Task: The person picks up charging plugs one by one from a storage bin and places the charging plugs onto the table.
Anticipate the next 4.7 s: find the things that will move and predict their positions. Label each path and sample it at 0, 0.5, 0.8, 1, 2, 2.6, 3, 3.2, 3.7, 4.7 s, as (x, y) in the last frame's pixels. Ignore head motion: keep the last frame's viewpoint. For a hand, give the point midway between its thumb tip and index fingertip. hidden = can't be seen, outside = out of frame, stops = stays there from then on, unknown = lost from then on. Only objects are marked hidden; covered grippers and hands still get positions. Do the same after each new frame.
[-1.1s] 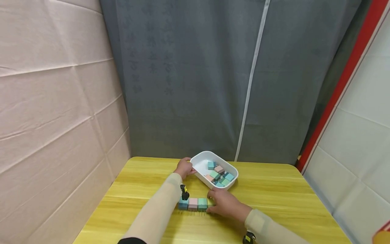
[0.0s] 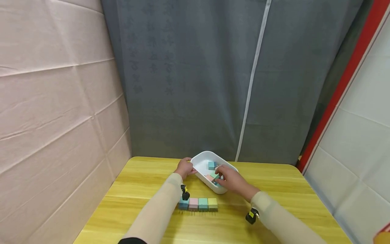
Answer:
pink charging plug: (210, 178) (210, 178) hidden hidden hidden (208, 174) (212, 174) (215, 175) (221, 181) (224, 196)
right hand: (215, 180) (209, 178) (206, 179) (206, 180) (204, 179) (207, 177) (211, 178) (214, 179) (218, 185) (221, 200)

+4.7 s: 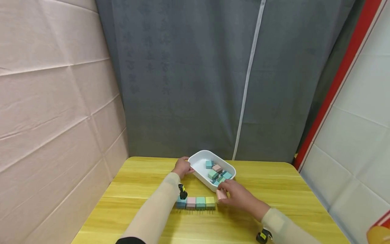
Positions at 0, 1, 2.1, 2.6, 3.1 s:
pink charging plug: (221, 195) (219, 202) stops
right hand: (218, 199) (216, 205) (215, 207) (216, 203) (219, 179)

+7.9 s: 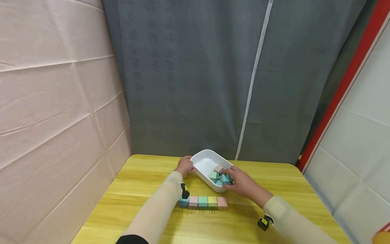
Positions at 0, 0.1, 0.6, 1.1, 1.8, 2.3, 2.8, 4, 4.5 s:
blue charging plug: (226, 179) (227, 180) (232, 185) (234, 190) (232, 199) (231, 201) stops
right hand: (223, 183) (224, 184) (228, 189) (230, 194) (228, 203) (228, 206) (228, 207) (227, 185) unknown

